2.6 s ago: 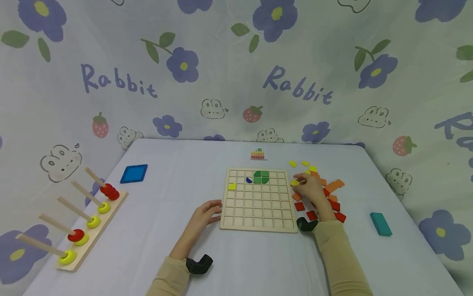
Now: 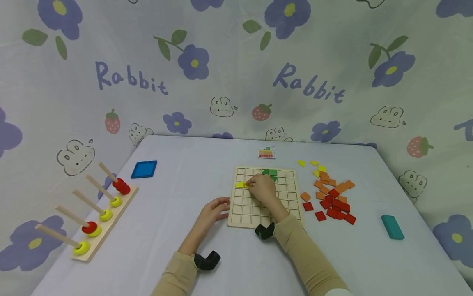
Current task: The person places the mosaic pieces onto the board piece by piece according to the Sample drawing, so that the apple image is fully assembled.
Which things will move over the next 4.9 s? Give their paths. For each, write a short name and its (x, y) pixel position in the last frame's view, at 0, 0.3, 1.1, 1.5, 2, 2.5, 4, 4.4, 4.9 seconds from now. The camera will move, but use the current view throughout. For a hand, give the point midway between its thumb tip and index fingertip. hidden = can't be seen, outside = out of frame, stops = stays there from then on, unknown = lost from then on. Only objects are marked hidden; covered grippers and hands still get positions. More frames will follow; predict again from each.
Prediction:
yellow mosaic tile: (316, 173) (316, 173) (316, 173) (316, 173) (316, 173) (318, 172) (258, 182) (256, 185) (256, 185)
right hand: (244, 187) (245, 186) (319, 162) (327, 159) (323, 165) (313, 173) (255, 182) (252, 184) (252, 186)

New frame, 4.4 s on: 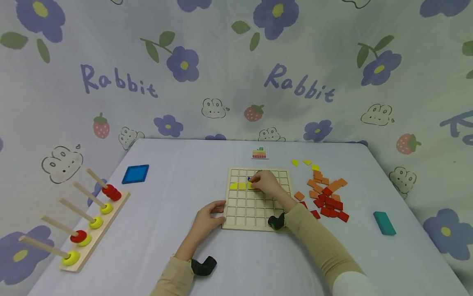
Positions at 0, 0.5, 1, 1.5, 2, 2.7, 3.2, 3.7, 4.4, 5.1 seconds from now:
yellow mosaic tile: (295, 163) (295, 163) (295, 163) hidden hidden (296, 163) (296, 164) (273, 171) (260, 187) (259, 187)
right hand: (246, 185) (246, 187) (246, 185) (272, 165) (288, 159) (292, 163) (292, 164) (269, 169) (255, 186) (256, 184)

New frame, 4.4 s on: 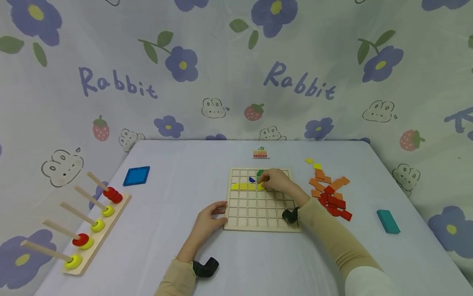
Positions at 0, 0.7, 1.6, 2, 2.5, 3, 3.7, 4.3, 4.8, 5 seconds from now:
yellow mosaic tile: hidden hidden hidden (318, 166) (316, 166) (290, 167) (272, 186) stops
right hand: (256, 186) (258, 184) (307, 162) (313, 166) (312, 164) (287, 165) (267, 183) (265, 187) (282, 168) (296, 162)

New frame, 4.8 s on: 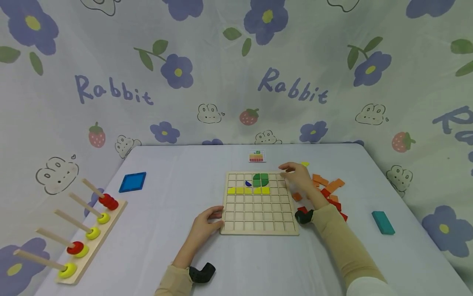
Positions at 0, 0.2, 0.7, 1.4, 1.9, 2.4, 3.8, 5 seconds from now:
yellow mosaic tile: (305, 164) (305, 164) (304, 164) (302, 168) (282, 176) (273, 189) stops
right hand: (277, 172) (291, 165) (300, 164) (296, 169) (275, 177) (268, 188) (284, 181) (338, 185)

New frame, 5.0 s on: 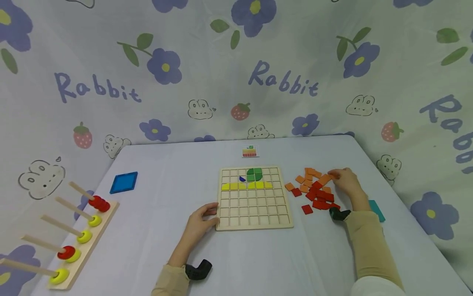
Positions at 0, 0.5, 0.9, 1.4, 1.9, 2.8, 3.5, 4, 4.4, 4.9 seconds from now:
orange square tile: (333, 175) (322, 168) (280, 180) (270, 190) stops
orange square tile: (324, 179) (324, 179) (324, 179) (324, 179) (324, 179) (324, 179) (324, 180) (329, 177) (318, 168) (276, 189)
right hand: (330, 177) (315, 168) (274, 180) (265, 190) (265, 192) (321, 170) (324, 179) (325, 176) (313, 168) (271, 192)

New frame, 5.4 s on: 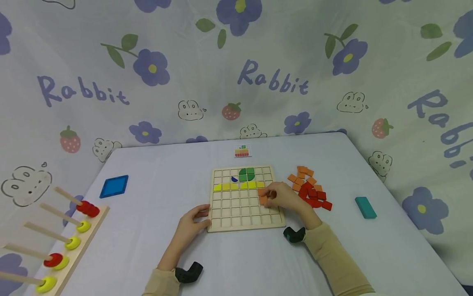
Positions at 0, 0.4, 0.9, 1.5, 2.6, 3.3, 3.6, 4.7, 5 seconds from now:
orange square tile: (282, 186) (282, 186) (282, 186) (282, 185) (253, 192) stops
orange square tile: (292, 178) (292, 178) (292, 178) (292, 178) (292, 178) (292, 178) (292, 178) (292, 177) (279, 175)
right hand: (258, 202) (258, 203) (279, 185) (277, 187) (248, 195) (248, 196) (254, 187) (287, 178) (275, 176)

